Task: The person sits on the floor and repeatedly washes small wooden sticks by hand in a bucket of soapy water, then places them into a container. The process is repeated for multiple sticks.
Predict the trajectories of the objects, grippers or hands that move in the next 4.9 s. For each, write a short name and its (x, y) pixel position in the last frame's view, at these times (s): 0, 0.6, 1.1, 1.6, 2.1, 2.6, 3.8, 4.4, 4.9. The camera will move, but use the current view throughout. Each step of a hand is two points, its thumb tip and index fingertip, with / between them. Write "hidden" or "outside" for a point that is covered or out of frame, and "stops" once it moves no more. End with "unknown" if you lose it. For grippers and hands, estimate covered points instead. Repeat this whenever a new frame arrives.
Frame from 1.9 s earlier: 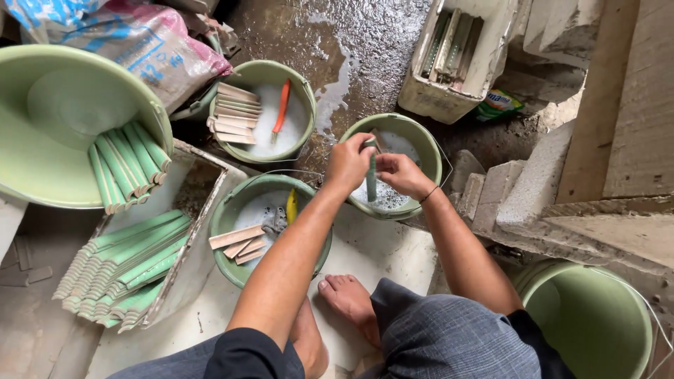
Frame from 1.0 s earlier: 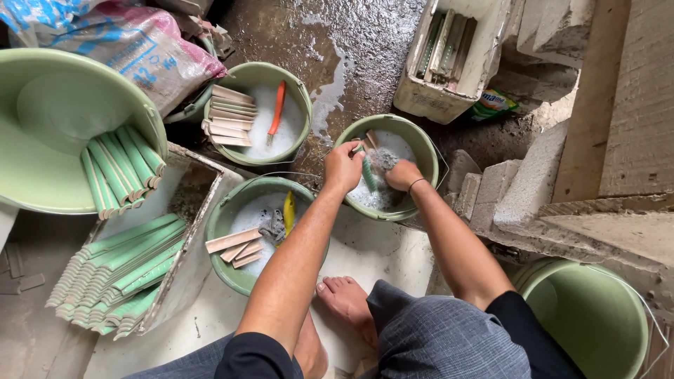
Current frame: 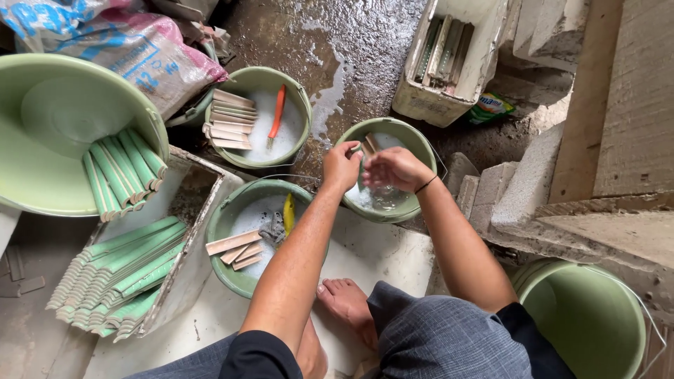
green and tan curved stick: (361, 172) (365, 171) (378, 184) (366, 171) (377, 180) (369, 170) (368, 173) (370, 177) (367, 170)
left hand: (360, 153)/(359, 144) (358, 150)/(360, 138) (384, 167)/(380, 146) (362, 163)/(367, 136) (374, 169)/(386, 151) (368, 158)/(376, 141) (365, 161)/(372, 140) (375, 167)/(382, 153) (367, 157)/(374, 138)
right hand: (368, 160)/(365, 167) (377, 174)/(378, 183) (378, 135)/(370, 143) (383, 177)/(387, 187) (376, 142)/(367, 145) (378, 183)/(388, 192) (373, 189)/(383, 195) (377, 140)/(368, 145) (370, 191)/(380, 193)

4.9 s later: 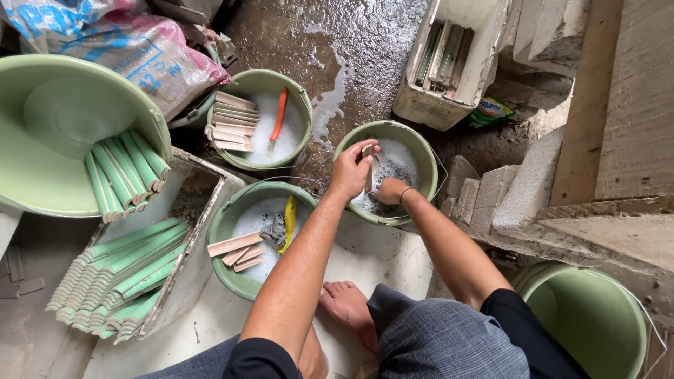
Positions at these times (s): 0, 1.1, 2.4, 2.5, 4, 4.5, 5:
green and tan curved stick: (369, 172) (395, 154) (404, 149) (393, 169) (109, 183) (104, 176) hidden
left hand: (369, 159)/(375, 140) (395, 147)/(409, 135) (409, 142)/(421, 133) (398, 161)/(408, 152) (153, 203)/(155, 186) (173, 208)/(141, 173) (302, 227)/(318, 202)
right hand: (370, 193)/(380, 195) (398, 172)/(395, 170) (393, 183)/(390, 182) (392, 184)/(389, 183) (390, 188)/(387, 185) (390, 189)/(387, 184) (374, 167)/(385, 147)

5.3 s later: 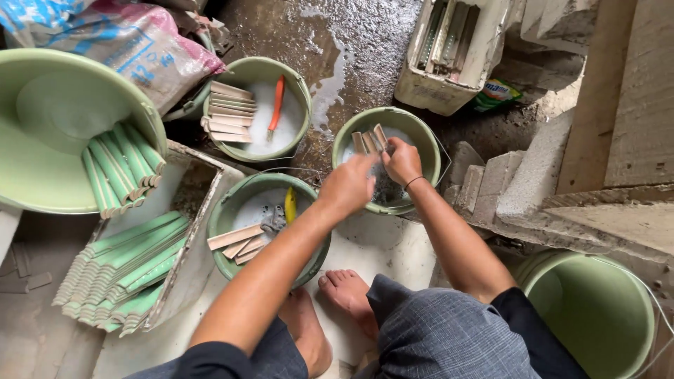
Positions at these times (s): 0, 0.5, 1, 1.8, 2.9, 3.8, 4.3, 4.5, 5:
green and tan curved stick: (381, 141) (354, 150) (358, 164) (362, 166) (376, 170) (371, 163) (375, 168) (369, 158) (367, 165)
left hand: (373, 182)/(379, 158) (360, 137)/(366, 134) (368, 148)/(370, 149) (363, 142)/(367, 147) (369, 153)/(378, 151) (364, 142)/(367, 136) (375, 151)/(374, 140) (360, 149)/(365, 127) (363, 152)/(371, 137)
right hand: (383, 153)/(386, 142) (379, 170)/(387, 172) (364, 143)/(359, 153) (370, 153)/(365, 159) (370, 131)/(361, 134) (389, 144)/(386, 153) (395, 133)/(390, 143) (382, 170)/(390, 176) (380, 136)/(376, 146)

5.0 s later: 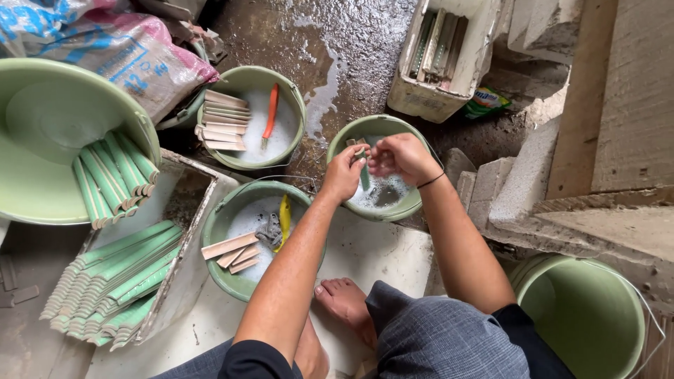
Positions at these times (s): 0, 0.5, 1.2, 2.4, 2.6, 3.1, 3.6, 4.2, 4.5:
green and tan curved stick: (364, 174) (364, 168) (368, 181) (376, 172) (373, 171) (368, 174) (377, 186) (376, 141) (384, 128)
left hand: (360, 161)/(367, 146) (363, 152)/(367, 137) (365, 158)/(366, 150) (394, 170)/(389, 151) (380, 163)/(384, 147) (357, 163)/(365, 152) (378, 162)/(389, 145) (376, 131)/(392, 118) (388, 112)/(404, 96)
right hand: (376, 145)/(372, 155) (385, 162)/(386, 173) (369, 144)/(363, 148) (378, 137)/(372, 145) (400, 123)/(389, 128) (376, 182)/(375, 192) (382, 142)/(372, 141) (392, 182)/(386, 174) (386, 185)/(380, 180)

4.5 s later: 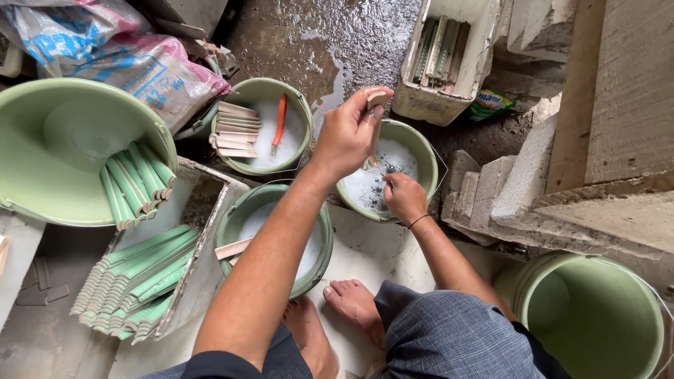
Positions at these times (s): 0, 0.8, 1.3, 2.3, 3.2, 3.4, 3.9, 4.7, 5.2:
green and tan curved stick: (374, 124) (356, 165) (360, 166) (79, 131) (107, 195) (110, 189) (107, 189) hidden hidden
left hand: (377, 109)/(391, 93) (358, 163)/(365, 155) (362, 166)/(367, 158) (25, 102)/(9, 83) (155, 219)/(156, 211) (159, 213)/(158, 201) (146, 203)/(139, 189) (107, 198)/(107, 185) (226, 197)/(234, 188)
right hand: (388, 184)/(382, 179) (387, 184)/(381, 179) (387, 183)/(380, 179) (384, 188)/(378, 181) (385, 187)/(381, 181) (385, 187)/(380, 181) (384, 188)/(380, 182) (387, 182)/(384, 175) (368, 176)/(376, 155)

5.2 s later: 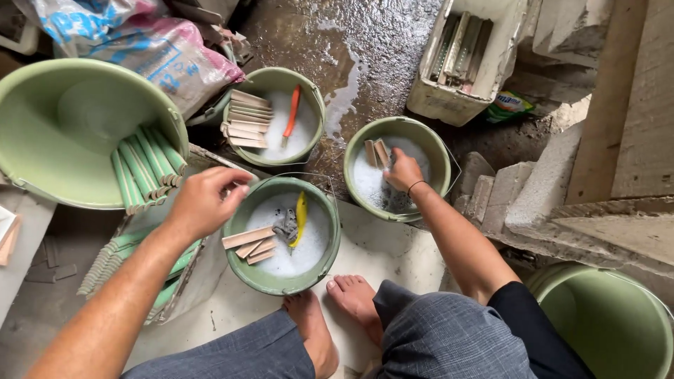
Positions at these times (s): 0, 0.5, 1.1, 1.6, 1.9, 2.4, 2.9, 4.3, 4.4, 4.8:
green and tan curved stick: (383, 154) (406, 140) (383, 152) (401, 147) (398, 143) stops
green and tan curved stick: (371, 154) (371, 154) (371, 152) (386, 153) (378, 158) (366, 167) (387, 161) (370, 170) (371, 172) (369, 163)
left hand: (244, 188)/(252, 178) (265, 202)/(271, 193) (269, 206)/(276, 197) (262, 205)/(269, 195) (262, 205)/(268, 195) (267, 208)/(275, 200) (386, 164)/(389, 146) (366, 165)/(370, 164) (365, 165)/(371, 164) (368, 160)/(372, 157)
right hand: (384, 173)/(392, 151) (400, 154)/(397, 140) (369, 171)/(370, 160) (399, 144)/(401, 127) (398, 138)/(394, 127) (372, 183)/(374, 185) (380, 171)/(383, 175) (396, 176)/(400, 178) (387, 165)/(384, 172) (397, 173)/(401, 184)

